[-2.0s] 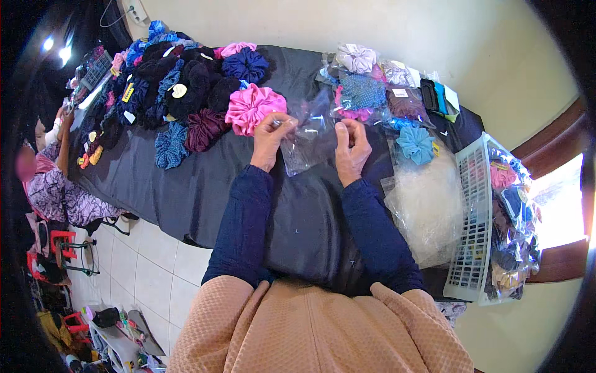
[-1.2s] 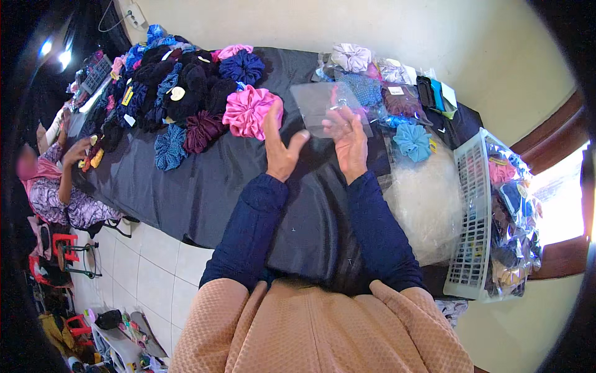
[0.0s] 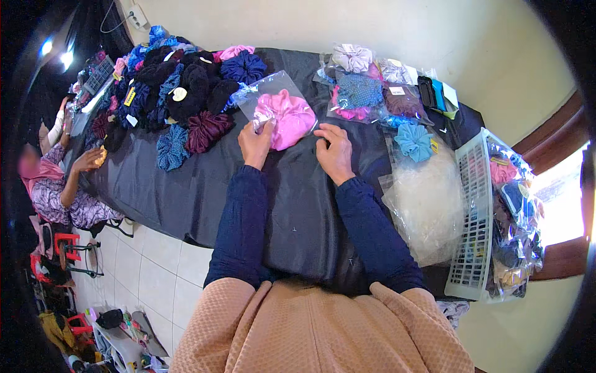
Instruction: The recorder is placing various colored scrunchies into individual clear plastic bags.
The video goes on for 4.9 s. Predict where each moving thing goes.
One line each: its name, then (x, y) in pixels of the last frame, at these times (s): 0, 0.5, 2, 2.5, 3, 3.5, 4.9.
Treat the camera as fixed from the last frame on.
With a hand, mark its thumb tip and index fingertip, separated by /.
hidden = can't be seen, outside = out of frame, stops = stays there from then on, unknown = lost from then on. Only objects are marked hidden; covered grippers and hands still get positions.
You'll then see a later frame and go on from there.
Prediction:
clear plastic bag: (277, 107) (283, 95) (262, 102) (302, 102) (288, 102) (297, 102) (293, 102)
pink satin scrunchie with heart tag: (284, 119) (302, 131) (327, 126) (316, 137) (306, 119) (307, 124) (307, 131)
left hand: (272, 123)/(264, 122) (279, 119)/(282, 115) (256, 114)/(261, 116) (291, 129)/(298, 128) (280, 118)/(287, 115) (284, 123)/(292, 123) (282, 117)/(287, 113)
right hand: (320, 139)/(318, 132) (317, 134)/(333, 111) (342, 120)/(331, 112) (331, 124)/(319, 120) (344, 117)/(337, 104) (313, 134)/(320, 114) (317, 129)/(329, 109)

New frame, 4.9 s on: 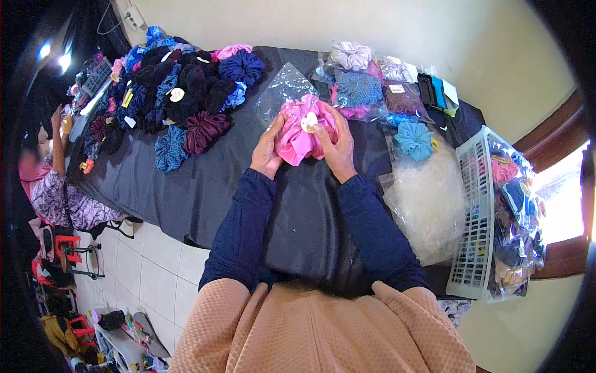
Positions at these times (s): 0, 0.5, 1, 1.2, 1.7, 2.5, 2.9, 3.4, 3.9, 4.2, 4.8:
clear plastic bag: (292, 101) (318, 119) (300, 107) (301, 105) (311, 115) (283, 113) (285, 119) (295, 131) (303, 147) (306, 143) (307, 143)
pink satin scrunchie with heart tag: (305, 130) (311, 136) (300, 125) (301, 125) (312, 130) (318, 150) (330, 163) (334, 167) (330, 194) (329, 193) (338, 170)
left hand: (280, 117)/(285, 112) (302, 132)/(308, 130) (293, 124)/(297, 121) (298, 126)/(303, 122) (297, 127)/(302, 123) (283, 125)/(286, 124) (286, 133)/(293, 131) (300, 139)/(310, 140) (304, 153)/(307, 150) (303, 147)/(310, 145) (305, 138)/(321, 142)
right hand: (315, 128)/(327, 107) (309, 136)/(314, 118) (295, 149)/(307, 110) (301, 148)/(307, 111) (310, 139)/(315, 115) (331, 169)/(322, 147) (342, 185)/(333, 160) (347, 189)/(340, 165) (345, 211)/(337, 190) (343, 211)/(330, 191) (348, 187)/(344, 162)

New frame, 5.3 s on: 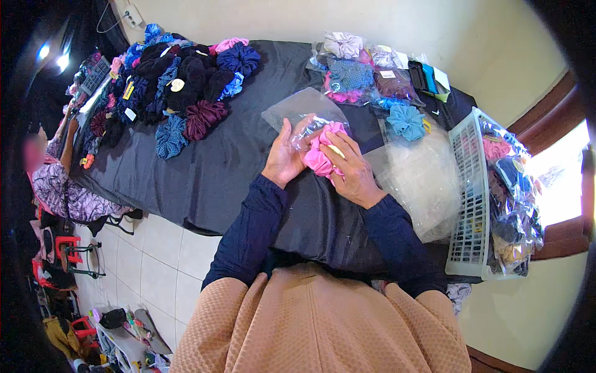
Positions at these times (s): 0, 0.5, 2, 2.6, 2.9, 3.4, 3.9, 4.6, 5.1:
clear plastic bag: (305, 117) (303, 122) (304, 110) (306, 113) (310, 123) (314, 128) (317, 123) (300, 121) (305, 123)
pink satin scrunchie with heart tag: (325, 150) (329, 146) (332, 146) (333, 147) (335, 145) (332, 144) (342, 143) (336, 142) (336, 142)
left hand: (285, 118)/(316, 115) (294, 120)/(320, 118) (298, 118)/(324, 113) (304, 120)/(327, 116) (315, 127)/(333, 125) (328, 138)/(332, 128) (323, 132)/(330, 124) (291, 120)/(315, 113) (295, 122)/(320, 116)
right hand: (336, 169)/(323, 147) (336, 162)/(326, 139) (340, 155)/(336, 132) (342, 156)/(333, 129) (343, 155)/(340, 128) (330, 160)/(333, 132) (346, 154)/(338, 132) (344, 156)/(335, 137) (343, 155)/(333, 131)

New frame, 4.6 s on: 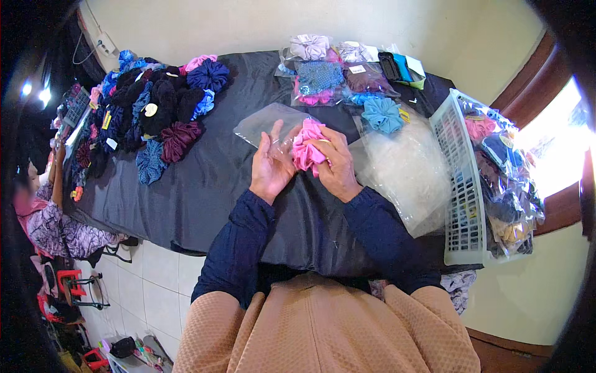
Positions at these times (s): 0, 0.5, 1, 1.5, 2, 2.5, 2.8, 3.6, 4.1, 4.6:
clear plastic bag: (272, 130) (278, 132) (275, 125) (280, 127) (283, 125) (283, 130) (284, 131) (288, 120) (297, 113) (302, 112)
left hand: (263, 131)/(286, 120) (267, 131)/(292, 122) (262, 131)/(290, 119) (282, 132)/(301, 124) (285, 132)/(303, 122) (282, 133)/(302, 125) (285, 132)/(303, 125) (301, 146)/(304, 137) (303, 144)/(297, 127) (295, 149)/(289, 131)
right hand: (321, 159)/(308, 141) (320, 158)/(306, 135) (317, 160)/(305, 140) (315, 162)/(301, 141) (316, 153)/(310, 135) (309, 159)/(304, 140) (313, 153)/(324, 128) (321, 148)/(325, 125) (324, 142)/(330, 123) (318, 147)/(327, 130)

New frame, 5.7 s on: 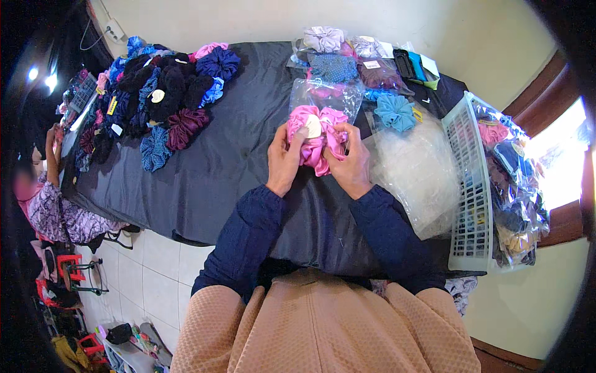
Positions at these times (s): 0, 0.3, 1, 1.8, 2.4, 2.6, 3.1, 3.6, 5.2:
clear plastic bag: (324, 108) (322, 112) (319, 112) (317, 113) (329, 123) (319, 123) (314, 127) (319, 125) (307, 139)
left hand: (302, 130)/(305, 126) (288, 128)/(299, 129) (286, 126)/(297, 127) (308, 135)/(298, 123) (319, 146)/(309, 128) (304, 139)/(296, 133) (296, 130)/(289, 125) (321, 147)/(301, 120) (295, 131)/(295, 125)
right hand: (328, 147)/(339, 127) (324, 150)/(335, 127) (320, 155)/(328, 132) (321, 154)/(332, 123) (334, 143)/(349, 120) (325, 148)/(342, 120) (330, 149)/(333, 131) (329, 151)/(332, 139) (323, 152)/(326, 138)

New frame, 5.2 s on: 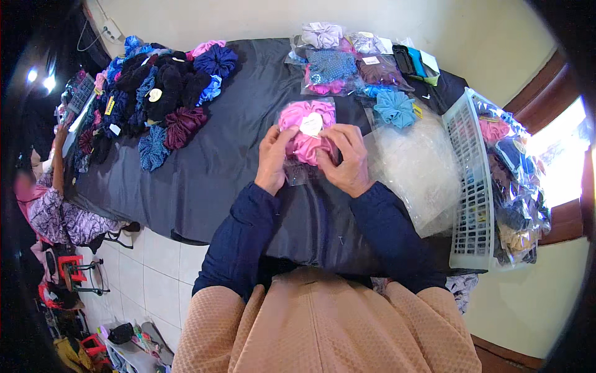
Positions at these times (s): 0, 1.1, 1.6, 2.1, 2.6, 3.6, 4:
clear plastic bag: (306, 136) (306, 135) (308, 134) (307, 135) (306, 129) (319, 132) (319, 133)
pink satin scrunchie with heart tag: (306, 131) (306, 134) (308, 132) (308, 135) (306, 129) (319, 130) (320, 131)
right hand: (323, 149)/(326, 134) (317, 160)/(314, 137) (320, 157)/(320, 134) (316, 161)/(322, 132) (317, 160)/(317, 131) (333, 147)/(335, 136) (332, 149)/(328, 128)

